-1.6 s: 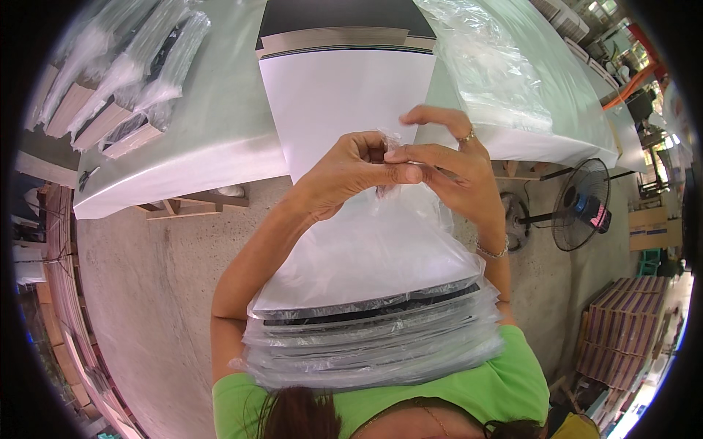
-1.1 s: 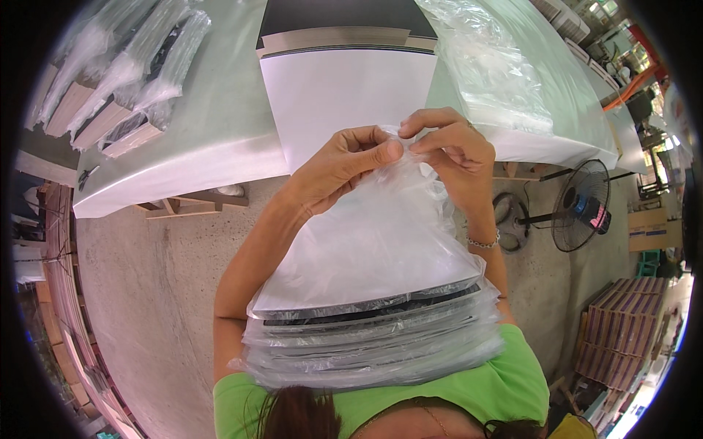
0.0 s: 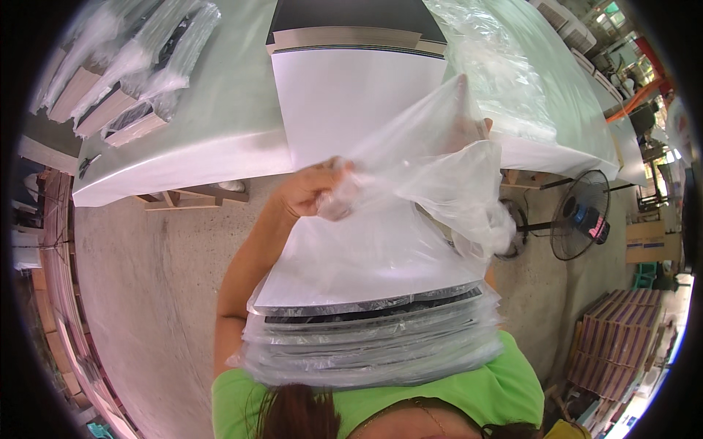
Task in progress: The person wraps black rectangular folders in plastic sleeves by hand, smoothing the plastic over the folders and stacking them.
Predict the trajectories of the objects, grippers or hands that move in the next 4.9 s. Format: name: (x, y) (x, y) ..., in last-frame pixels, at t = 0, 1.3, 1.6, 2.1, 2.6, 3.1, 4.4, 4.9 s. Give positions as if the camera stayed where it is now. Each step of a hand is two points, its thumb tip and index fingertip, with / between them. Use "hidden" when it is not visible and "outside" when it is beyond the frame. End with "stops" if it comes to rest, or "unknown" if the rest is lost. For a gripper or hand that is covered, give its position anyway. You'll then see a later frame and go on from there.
clear plastic sleeve: (428, 170) (340, 90) (340, 82) (343, 115) (356, 245) (363, 254) (358, 237) (359, 222)
black and white folder board: (354, 110) (354, 110) (347, 130) (352, 141) (360, 245) (365, 252) (358, 238) (359, 223)
left hand: (334, 157)/(361, 161) (254, 94)/(257, 73) (256, 89)/(272, 51) (252, 105)/(270, 78) (294, 209)/(306, 189) (297, 202)/(297, 192) (349, 311)/(391, 277) (359, 273)/(389, 249)
right hand: (490, 133)/(450, 120) (443, 97)/(448, 85) (455, 86)/(453, 60) (475, 106)/(460, 83) (436, 207)/(423, 195) (408, 194)/(404, 191) (412, 263)/(383, 245) (413, 240)/(385, 235)

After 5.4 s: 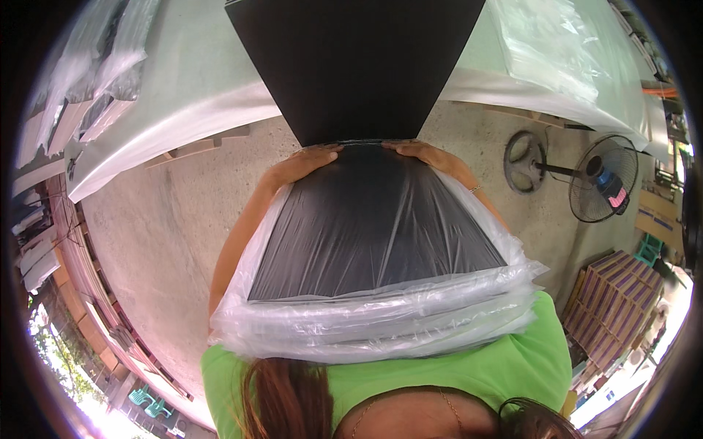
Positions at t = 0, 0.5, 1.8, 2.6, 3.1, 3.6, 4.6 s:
clear plastic sleeve: hidden hidden (548, 41) (502, 163) (413, 96) (359, 95) (351, 108)
left hand: (335, 153)/(341, 151) (301, 154)/(318, 150) (296, 151)/(301, 142) (479, 173)/(492, 93) (309, 107)/(294, 82) (294, 53)/(327, 61) (289, 109)/(300, 103)
right hand: (404, 149)/(388, 147) (480, 114)/(475, 111) outside (502, 129)/(477, 103) (537, 44)/(530, 43) (430, 52)/(431, 31) (434, 102)/(445, 89)

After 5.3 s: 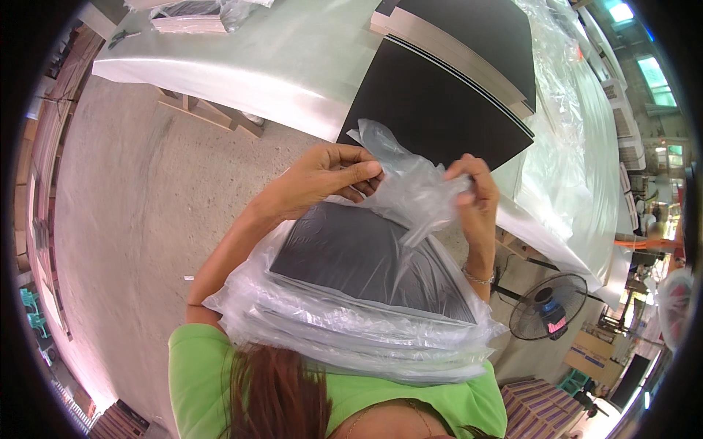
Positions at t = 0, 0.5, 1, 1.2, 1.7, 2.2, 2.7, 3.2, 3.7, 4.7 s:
clear plastic sleeve: (409, 184) (391, 175) (403, 187) (418, 188) (405, 207) (402, 201) (409, 181) (428, 203) (353, 181) (453, 127)
clear plastic sleeve: hidden hidden hidden hidden (510, 250) hidden hidden hidden hidden (475, 214)
left hand: (378, 160)/(378, 179) (362, 187)/(359, 187) (387, 181)/(388, 189) (359, 148)/(368, 157) (377, 156)/(378, 165) (425, 208)/(415, 203) (345, 125)/(337, 129) (415, 120)/(424, 141) (295, 103)/(345, 100) (370, 87)/(381, 65)
right hand: (451, 193)/(453, 178) (413, 197)/(425, 172) (420, 200)/(430, 188) (492, 212)/(490, 200) (573, 273)/(563, 261) (426, 211)/(432, 191) (491, 201)/(495, 191) (467, 264)/(457, 234) (467, 271)/(456, 249) (527, 183)/(537, 172)

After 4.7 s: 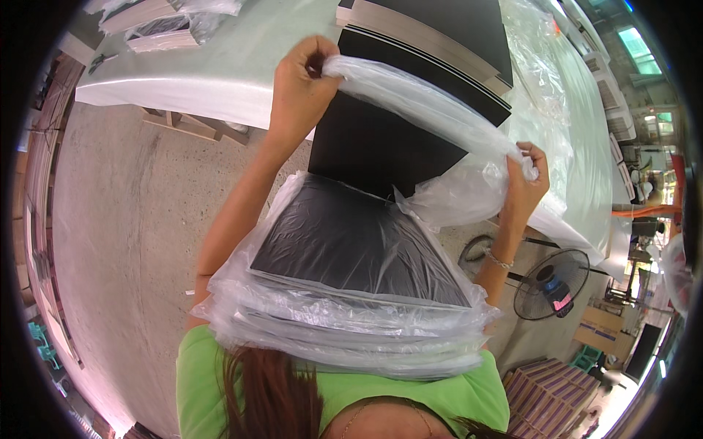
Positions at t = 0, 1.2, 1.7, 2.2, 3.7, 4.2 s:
clear plastic sleeve: (423, 108) (364, 219) (376, 241) stops
clear plastic sleeve: (461, 195) hidden (483, 206) (480, 192) (427, 174) (406, 170)
black and white folder board: (393, 137) (364, 219) (376, 241) stops
left hand: (337, 79)/(345, 57) (297, 171)/(306, 168) (401, 143)/(401, 145) (474, 190)/(462, 176) (450, 133)/(437, 141) (435, 131)/(422, 146)
right hand: (511, 158)/(520, 146) (453, 194)/(443, 186) (574, 191)/(526, 153) (576, 202)/(524, 129) (476, 173)/(484, 147) (534, 207)/(528, 214)

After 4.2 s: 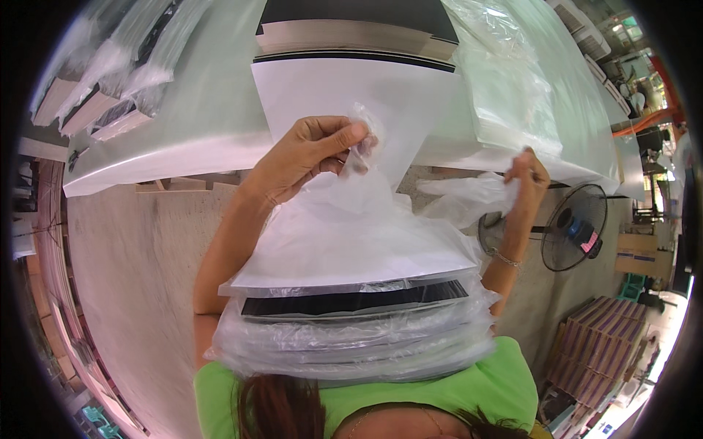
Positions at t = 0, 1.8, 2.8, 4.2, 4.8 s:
clear plastic sleeve: (354, 176) (412, 190) (375, 166) (347, 247) (347, 264)
black and white folder board: (351, 110) (351, 110) (351, 110) (347, 245) (347, 264)
left hand: (366, 127)/(366, 144) (309, 134)/(345, 147) (258, 136)/(255, 113) (281, 198)/(285, 194) (430, 157)/(429, 143)
right hand: (519, 160)/(515, 169) (466, 183)/(452, 162) (469, 178)/(469, 164) (421, 195)/(414, 196) (579, 203)/(499, 93)

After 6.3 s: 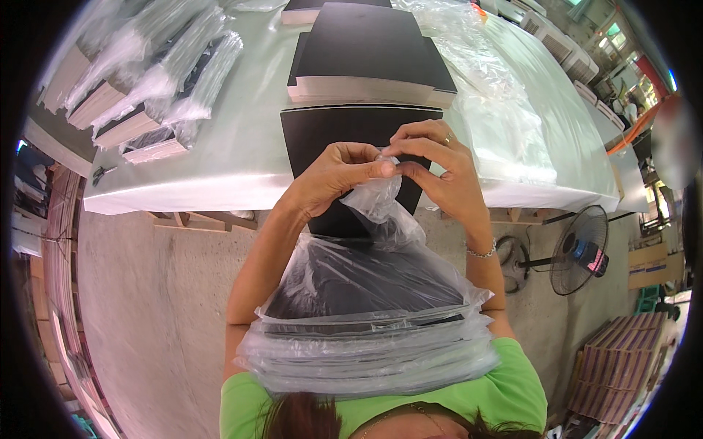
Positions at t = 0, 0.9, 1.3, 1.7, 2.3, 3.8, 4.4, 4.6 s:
clear plastic sleeve: (382, 203) (398, 197) (337, 210) (369, 184) (371, 146) (355, 274) (346, 277) (346, 277)
black and white folder board: (351, 143) (351, 143) (351, 143) (351, 143) (351, 143) (355, 274) (346, 277) (346, 277)
left hand: (390, 165)/(387, 169) (353, 143)/(376, 161) (260, 168)/(298, 152) (259, 171)/(275, 156) (286, 145)/(286, 121) (306, 232)/(307, 227) (288, 237)/(289, 233) (277, 243)/(277, 239)
right hand: (401, 170)/(396, 148) (465, 169)/(445, 153) (425, 222)/(409, 207) (455, 176)/(422, 187) (456, 154)/(459, 142) (413, 237)/(410, 229) (488, 132)/(492, 133) (508, 128)/(511, 132)

